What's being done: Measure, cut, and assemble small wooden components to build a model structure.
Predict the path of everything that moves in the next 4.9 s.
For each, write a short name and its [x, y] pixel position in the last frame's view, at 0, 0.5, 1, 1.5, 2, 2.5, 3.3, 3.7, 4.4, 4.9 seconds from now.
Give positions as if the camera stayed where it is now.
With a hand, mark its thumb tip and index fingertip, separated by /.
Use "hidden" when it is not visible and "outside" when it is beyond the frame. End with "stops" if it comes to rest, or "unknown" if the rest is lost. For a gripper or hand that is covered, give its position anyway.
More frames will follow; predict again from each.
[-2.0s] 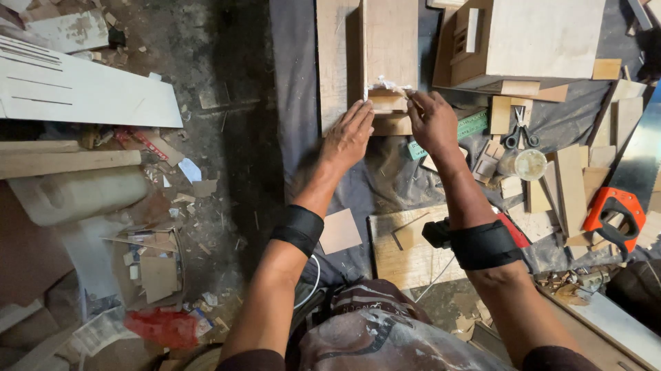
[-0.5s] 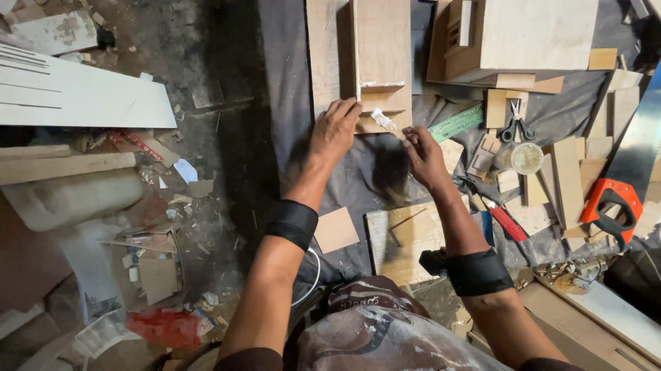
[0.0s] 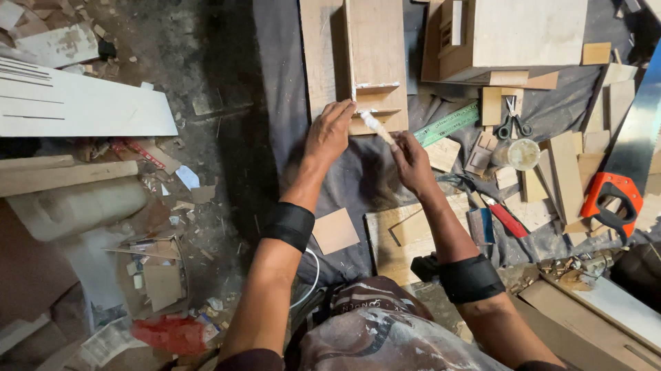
wooden glue applicator stick: [379, 129] [396, 120] [408, 120] [395, 126] [395, 104] [384, 98] [553, 147] [537, 162] stops
small rectangular yellowish plywood panel: [411, 228] [411, 228] [411, 228] [411, 228] [411, 228] [411, 228] [411, 228] [411, 228] [379, 104] [364, 95]
left hand: [345, 119]/[353, 104] [349, 120]/[351, 103] [350, 125]/[360, 109] [354, 126]/[360, 108] [327, 126]/[322, 125] [315, 143]/[306, 142] [356, 171]/[350, 167] [418, 240]/[415, 215] [348, 126]/[339, 109] [349, 113]/[342, 100]
right hand: [392, 146]/[392, 138] [406, 138]/[409, 131] [413, 145]/[415, 129] [405, 156]/[403, 137] [403, 131]/[402, 115] [388, 124]/[389, 107] [562, 164]/[558, 160] [481, 183]/[489, 158] [398, 121]/[391, 99] [380, 112]/[369, 88]

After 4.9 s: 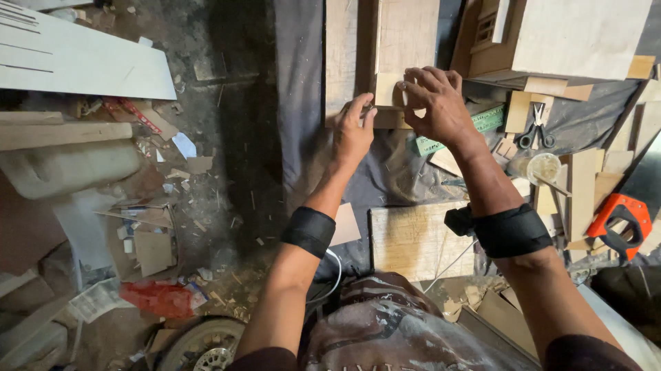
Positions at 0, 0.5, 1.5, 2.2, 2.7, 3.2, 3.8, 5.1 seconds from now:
small rectangular yellowish plywood panel: [389, 90] [388, 92] [380, 92] [390, 91] [382, 91] [388, 90] [392, 88] [367, 90]
left hand: [374, 109]/[369, 94] [373, 109]/[370, 96] [377, 99]/[373, 87] [391, 114]/[389, 93] [390, 111]/[390, 100] [378, 108]/[393, 97] [373, 119]/[393, 97] [388, 113]/[409, 65]
right hand: [408, 113]/[401, 86] [406, 114]/[397, 89] [407, 115]/[399, 92] [429, 120]/[436, 107] [421, 112]/[423, 106] [391, 139]/[403, 112] [370, 132]/[381, 105] [416, 96]/[429, 63]

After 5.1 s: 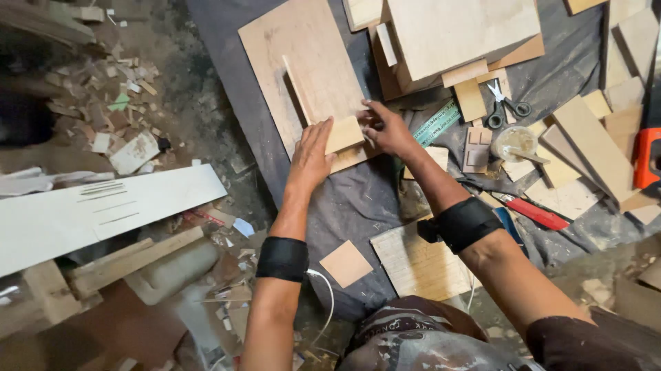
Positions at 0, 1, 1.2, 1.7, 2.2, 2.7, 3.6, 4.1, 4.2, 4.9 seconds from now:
left hand: [335, 157]/[329, 116] [332, 167]/[327, 130] [330, 166]/[327, 132] [330, 167]/[327, 131] [329, 167]/[326, 132] [327, 162]/[323, 131] [327, 166]/[319, 130] [320, 147]/[315, 142] [321, 146]/[315, 142] [320, 136]/[300, 133]
right hand: [364, 131]/[363, 101] [362, 128]/[356, 117] [362, 128]/[356, 119] [354, 122]/[355, 119] [353, 122]/[354, 123] [368, 143]/[354, 108] [358, 151]/[348, 112] [353, 152]/[347, 118] [354, 153]/[345, 117] [361, 136]/[367, 98]

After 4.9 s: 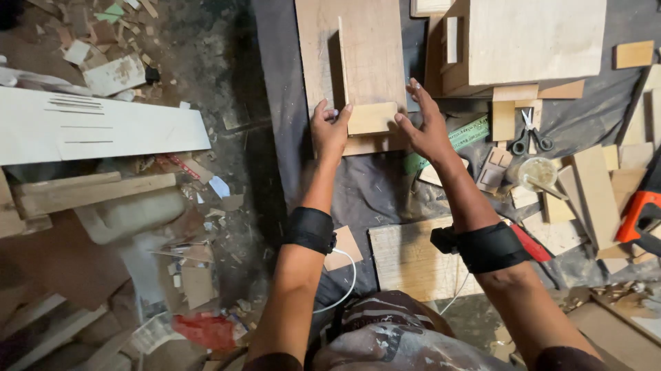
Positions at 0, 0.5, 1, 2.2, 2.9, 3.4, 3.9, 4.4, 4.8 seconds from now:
left hand: [350, 107]/[327, 99] [326, 117]/[312, 108] [259, 180]/[255, 179] [381, 223]/[399, 213] [444, 249]/[471, 250] [491, 267]/[502, 263] [330, 262]/[317, 255] [373, 278]/[369, 277] [394, 265]/[385, 259]
right hand: [397, 117]/[415, 78] [396, 118]/[398, 93] [367, 120]/[362, 93] [407, 235]/[404, 221] [497, 218]/[495, 186] [534, 213]/[559, 188] [539, 233]/[546, 229] [565, 238]/[569, 236] [600, 208]/[599, 219]

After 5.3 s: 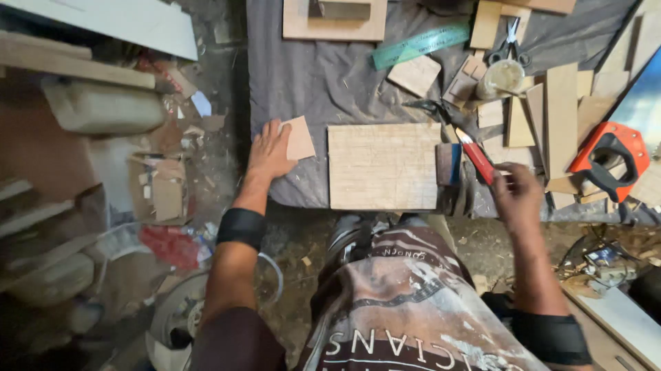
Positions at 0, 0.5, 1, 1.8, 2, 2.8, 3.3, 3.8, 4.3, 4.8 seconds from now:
thin pinkish-brown square board: [296, 138] [376, 89] [381, 7] [365, 9] [366, 10] [365, 8] [360, 4] [358, 5] [363, 6] [364, 11]
left hand: [293, 161]/[288, 123] [378, 90]/[382, 87] [307, 18]/[307, 14] [315, 11]/outside [315, 10]/outside [313, 18]/[308, 11] [309, 27]/outside [312, 16]/outside [307, 11]/outside outside
right hand: [497, 174]/[498, 168] [365, 111]/[378, 79] [372, 29]/[382, 10] [356, 36]/[368, 12] [357, 38]/[370, 12] [354, 34]/[364, 11] [346, 34]/[357, 8] [349, 35]/[356, 11] [356, 38]/[358, 14] [353, 40]/[352, 34]

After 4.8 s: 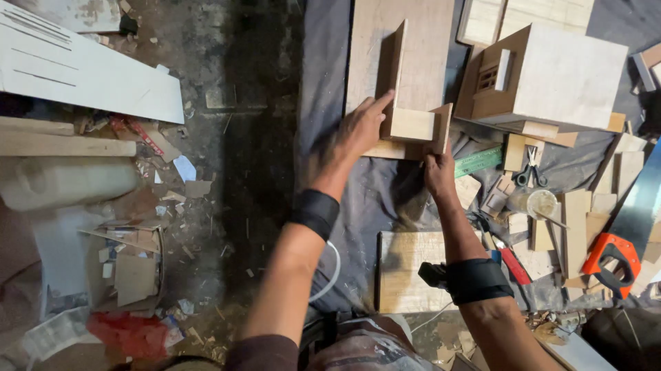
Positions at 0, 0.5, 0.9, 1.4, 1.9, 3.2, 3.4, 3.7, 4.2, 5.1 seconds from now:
thin pinkish-brown square board: [442, 129] [435, 130] [434, 130] [434, 130] [436, 128] [528, 152] [564, 184] [588, 187] [499, 137] [443, 131]
small pale square wood block: [467, 191] [467, 191] [467, 191] [467, 191] [467, 191] [467, 191] [484, 183] [487, 204] [415, 189] [387, 124]
left hand: [383, 117]/[392, 90] [380, 108]/[386, 113] [379, 112]/[383, 114] [379, 99]/[391, 84] [395, 129]/[384, 110] [462, 198]/[466, 188] [481, 193]/[484, 184] [470, 205]/[487, 193] [417, 191]/[411, 178] [387, 129]/[383, 121]
right hand: [429, 152]/[427, 146] [427, 156]/[432, 134] [426, 156]/[435, 129] [426, 155]/[436, 128] [426, 156]/[437, 126] [509, 176]/[511, 166] [538, 200]/[530, 198] [560, 202]/[558, 194] [483, 158]/[482, 151] [433, 158]/[445, 133]

